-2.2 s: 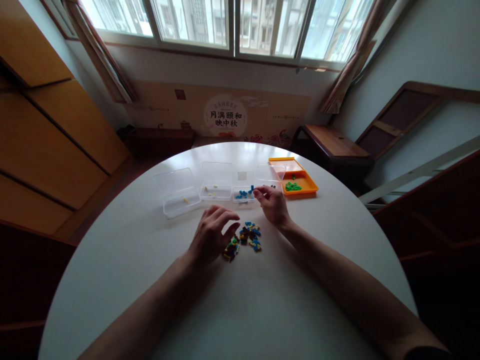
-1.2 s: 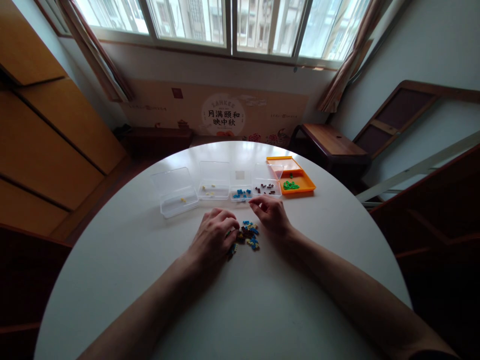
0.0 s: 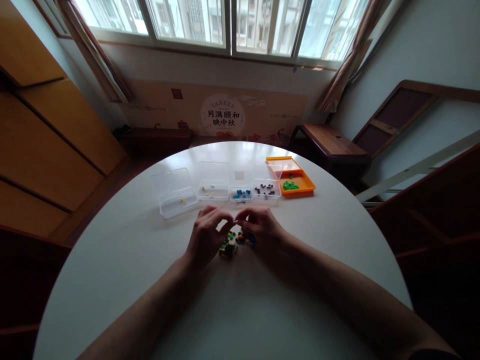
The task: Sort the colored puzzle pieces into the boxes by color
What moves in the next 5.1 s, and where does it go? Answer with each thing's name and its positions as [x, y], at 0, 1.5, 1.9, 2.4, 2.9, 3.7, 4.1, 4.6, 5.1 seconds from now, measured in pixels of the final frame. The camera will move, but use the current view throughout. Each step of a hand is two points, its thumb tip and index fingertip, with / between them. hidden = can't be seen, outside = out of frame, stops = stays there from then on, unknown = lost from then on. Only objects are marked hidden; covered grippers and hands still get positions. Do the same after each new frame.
left hand: [235, 220]/[232, 225] [235, 230]/[243, 227] [236, 227]/[237, 231] [234, 219]/[234, 222] [236, 222]/[231, 224] [236, 225]/[239, 226] [236, 234]/[248, 225] [236, 227]/[237, 229] [236, 222]/[237, 225]
right hand: [238, 223]/[236, 223] [253, 203]/[250, 204] [250, 208]/[246, 210] [239, 220]/[236, 220] [238, 220]/[238, 223] [259, 204]/[254, 204] [253, 223]/[248, 225] [250, 224]/[245, 226] [243, 223]/[241, 225]

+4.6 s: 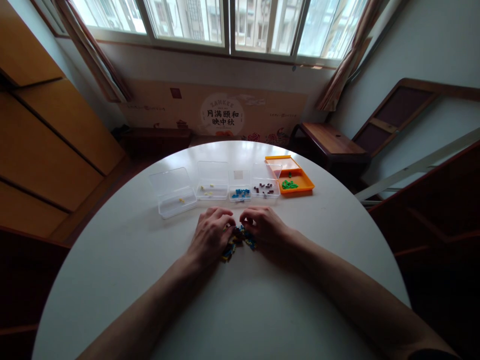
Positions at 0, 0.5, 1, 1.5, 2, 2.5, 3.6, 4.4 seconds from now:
small blue puzzle piece: hidden [235, 221] [234, 220] [236, 209] [250, 189] hidden hidden hidden
small blue puzzle piece: hidden hidden hidden hidden hidden hidden [234, 219] [247, 188]
left hand: [233, 225]/[234, 228] [233, 221]/[234, 224] [231, 221]/[232, 224] [229, 221]/[229, 222] [232, 219]/[234, 223] [235, 228]/[244, 226] [234, 221]/[233, 224] [230, 220]/[231, 225]
right hand: [246, 222]/[242, 225] [240, 222]/[238, 224] [236, 223]/[237, 224] [240, 211]/[239, 213] [253, 192]/[251, 189] [252, 202]/[249, 202] [236, 219]/[233, 223] [251, 191]/[247, 190]

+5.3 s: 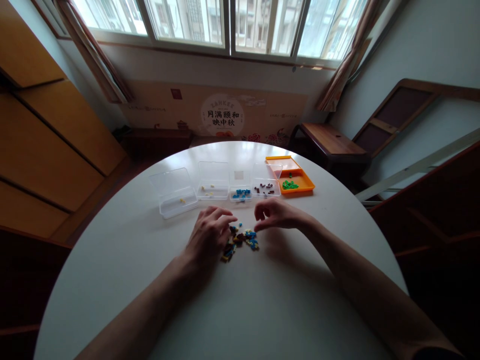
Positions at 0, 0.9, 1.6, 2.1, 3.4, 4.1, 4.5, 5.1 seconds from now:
pile of mixed colored puzzle pieces: [240, 240] [228, 245] [230, 242] stops
small cream puzzle piece: hidden hidden hidden hidden [232, 217] [216, 190] hidden hidden
left hand: [228, 225]/[238, 222] [218, 264]/[210, 252] [220, 232]/[214, 233] [220, 228]/[229, 227] [229, 218]/[229, 219] [217, 191]/[217, 190] [211, 189]/[213, 189] [215, 218]/[215, 221]
right hand: [253, 231]/[258, 223] [245, 262]/[248, 242] [246, 239]/[247, 236] [243, 222]/[239, 225] [239, 217]/[235, 217] [240, 214]/[235, 214] [240, 214]/[235, 213] [231, 225]/[228, 225]

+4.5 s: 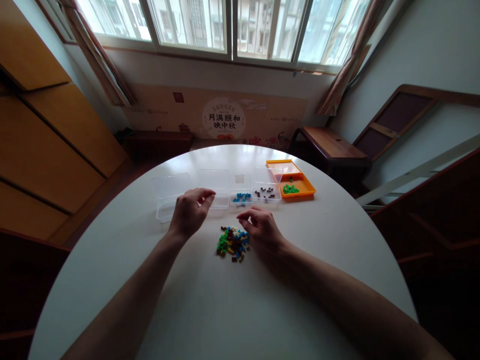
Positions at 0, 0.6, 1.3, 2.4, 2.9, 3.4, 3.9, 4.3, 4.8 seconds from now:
small cream puzzle piece: hidden hidden [231, 223] [210, 198] hidden hidden hidden hidden hidden
small cream puzzle piece: hidden hidden hidden hidden hidden hidden hidden [232, 220] [224, 211]
left hand: [213, 195]/[215, 195] [216, 225]/[216, 228] [226, 226]/[228, 226] [208, 199]/[208, 200] [203, 197]/[205, 193] [217, 207]/[220, 205] [220, 215]/[227, 216] [229, 224]/[233, 222] [223, 210]/[223, 211]
right hand: [241, 221]/[236, 220] [232, 232]/[229, 231] [236, 223]/[234, 224] [233, 226]/[226, 221] [233, 231]/[224, 231] [232, 223]/[229, 223] [235, 229]/[228, 231] [234, 222]/[238, 217] [234, 222]/[236, 212]

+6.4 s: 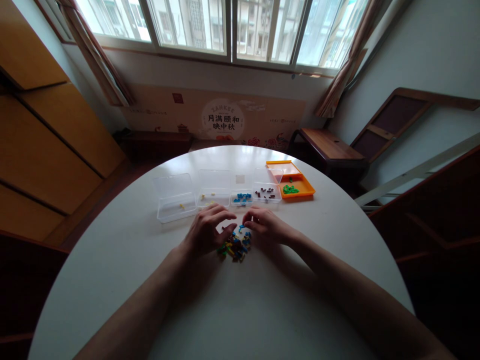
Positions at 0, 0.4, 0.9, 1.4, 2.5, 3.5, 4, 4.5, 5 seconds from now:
small blue puzzle piece: [241, 226] [240, 222] [239, 219] [238, 209] hidden hidden hidden hidden hidden
small blue puzzle piece: hidden hidden hidden hidden hidden [236, 219] [253, 195] hidden hidden
left hand: [235, 223]/[237, 221] [238, 224]/[239, 225] [236, 219]/[235, 221] [225, 220]/[227, 223] [231, 232]/[232, 235] [236, 224]/[233, 224] [236, 221]/[240, 221] [237, 229]/[239, 233] [233, 224]/[236, 230]
right hand: [245, 224]/[244, 226] [243, 221]/[242, 223] [239, 222]/[240, 221] [242, 211]/[240, 209] [247, 211]/[244, 212] [240, 220]/[236, 222] [254, 195]/[252, 197] [252, 201]/[250, 204] [250, 204]/[249, 206]

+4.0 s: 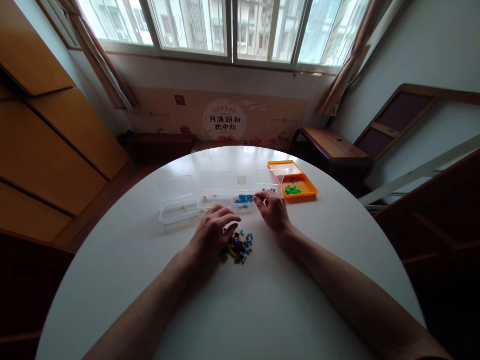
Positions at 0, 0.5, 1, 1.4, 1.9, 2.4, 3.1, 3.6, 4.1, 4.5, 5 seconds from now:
small brown puzzle piece: hidden hidden hidden hidden hidden [238, 228] [242, 217] [271, 190] hidden hidden hidden
small cream puzzle piece: hidden hidden hidden hidden hidden hidden hidden hidden hidden [229, 208] [218, 204]
left hand: [237, 224]/[242, 224] [239, 233]/[241, 236] [234, 227]/[238, 233] [234, 236]/[239, 238] [241, 235]/[240, 238] [241, 229]/[236, 233] [236, 219]/[235, 222] [235, 233]/[245, 232] [242, 234]/[241, 237] [229, 210]/[228, 211] [219, 204]/[215, 204]
right hand: [255, 198]/[253, 199] [253, 204]/[252, 206] [252, 206]/[250, 209] [250, 209]/[249, 212] [250, 210]/[248, 213] [249, 211]/[247, 214] [245, 217]/[244, 218] [273, 191]/[271, 188] [264, 197]/[261, 198] [249, 216]/[245, 218] [249, 220]/[246, 223]

